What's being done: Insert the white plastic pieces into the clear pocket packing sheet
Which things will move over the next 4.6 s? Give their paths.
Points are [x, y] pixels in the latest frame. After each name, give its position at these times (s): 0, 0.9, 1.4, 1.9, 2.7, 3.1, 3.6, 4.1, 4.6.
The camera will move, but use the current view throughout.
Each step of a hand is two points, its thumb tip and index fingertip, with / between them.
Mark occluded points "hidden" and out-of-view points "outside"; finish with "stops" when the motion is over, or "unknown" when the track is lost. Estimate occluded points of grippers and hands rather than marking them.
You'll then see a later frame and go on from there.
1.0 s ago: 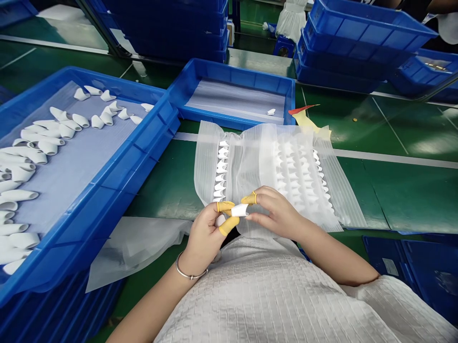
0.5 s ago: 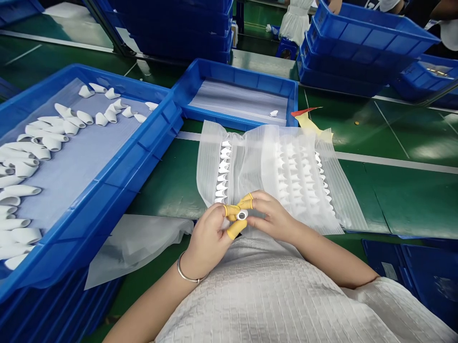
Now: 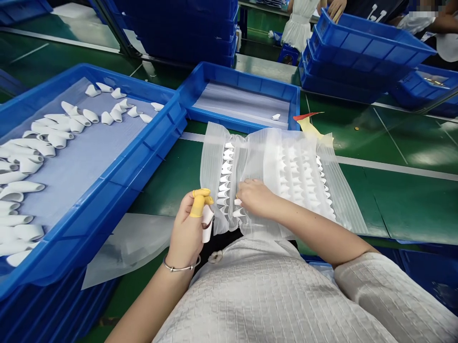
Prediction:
white plastic piece: [208, 214] [226, 213] [231, 206] [224, 223] [241, 201] [247, 208] [246, 205] [246, 205] [250, 209]
white plastic piece: [207, 233] [223, 232] [224, 227] hidden hidden hidden hidden hidden hidden
left hand: [203, 193]/[208, 193] [226, 193]/[229, 194] [218, 189]/[227, 192] unknown
right hand: [241, 204]/[243, 203] [224, 214]/[232, 215] [235, 203]/[238, 208] [229, 226]/[232, 228] [246, 204]/[251, 207] [249, 194]/[256, 206] [248, 209]/[247, 206] [247, 215]/[244, 195] [254, 190]/[252, 204]

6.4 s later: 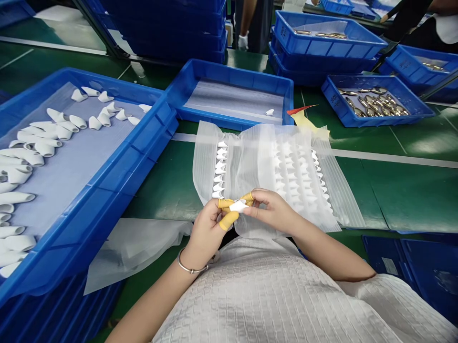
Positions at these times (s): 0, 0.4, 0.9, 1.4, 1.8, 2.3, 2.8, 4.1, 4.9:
left hand: [236, 211]/[233, 207] [238, 213]/[234, 210] [236, 214]/[234, 206] [240, 217]/[239, 201] [243, 218]/[235, 211] [243, 218]/[234, 212] [244, 218]/[234, 211] [238, 215]/[236, 206] [235, 215]/[233, 210]
right hand: [241, 211]/[243, 209] [239, 204]/[246, 204] [245, 190]/[247, 203] [240, 213]/[242, 213] [239, 212]/[243, 212] [241, 213]/[243, 212] [237, 214]/[244, 213] [240, 215]/[238, 206] [243, 217]/[241, 206]

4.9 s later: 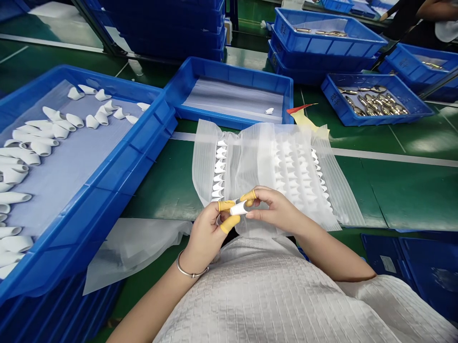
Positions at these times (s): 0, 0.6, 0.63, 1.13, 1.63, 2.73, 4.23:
white plastic piece: [239, 208] [240, 209] [240, 209] [233, 191] hidden [233, 192] [233, 192]
white plastic piece: hidden hidden hidden hidden [213, 216] [239, 211] [239, 207]
left hand: [235, 215]/[233, 210] [237, 216]/[237, 211] [236, 215]/[236, 209] [204, 199]/[204, 190] [204, 195]/[220, 189] [242, 220]/[239, 207] [236, 214]/[234, 206]
right hand: [244, 216]/[241, 206] [244, 206]/[247, 210] [243, 205]/[248, 210] [238, 191]/[242, 199] [229, 204]/[233, 206] [242, 189]/[247, 201] [241, 211]/[236, 204]

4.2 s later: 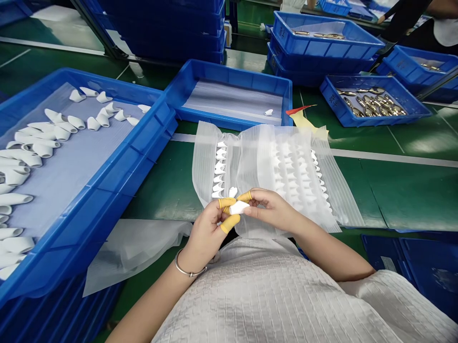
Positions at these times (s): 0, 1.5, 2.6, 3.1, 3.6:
white plastic piece: [239, 208] [239, 208] [238, 213] [233, 183] [234, 183]
left hand: [236, 215]/[234, 206] [234, 214]/[232, 209] [233, 217]/[231, 215] [242, 225]/[241, 222] [232, 195]/[233, 194]
right hand: [241, 211]/[236, 205] [241, 206]/[245, 212] [240, 209]/[243, 211] [237, 181]/[239, 187] [239, 182]/[241, 187]

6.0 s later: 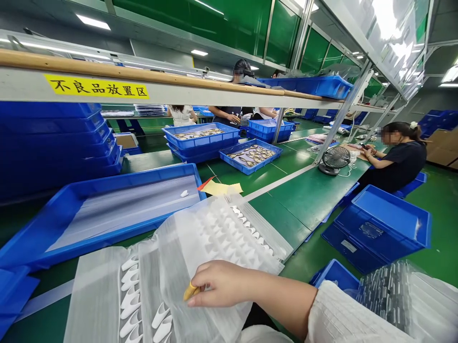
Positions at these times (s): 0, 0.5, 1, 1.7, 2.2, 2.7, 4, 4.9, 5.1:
right hand: [186, 313]/[188, 304] outside outside outside outside outside outside outside outside

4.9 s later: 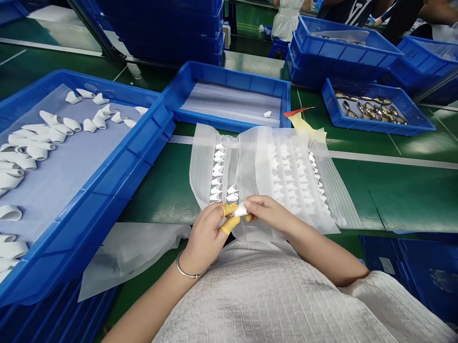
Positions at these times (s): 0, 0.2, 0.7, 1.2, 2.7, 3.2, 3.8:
white plastic piece: [240, 210] [240, 209] [239, 209] [238, 212] [231, 180] stops
white plastic piece: hidden hidden [220, 222] [221, 222] [210, 216] [223, 211] [237, 204]
left hand: [235, 216]/[235, 212] [235, 216]/[233, 209] [233, 217]/[234, 212] [236, 217]/[234, 212] [204, 194]/[213, 193] [212, 186]/[233, 190] [238, 213]/[236, 204]
right hand: [243, 201]/[245, 215] [239, 211]/[241, 212] [242, 202]/[245, 213] [239, 220]/[239, 213] [238, 180]/[240, 185] [229, 216]/[231, 222] [228, 214]/[242, 205]

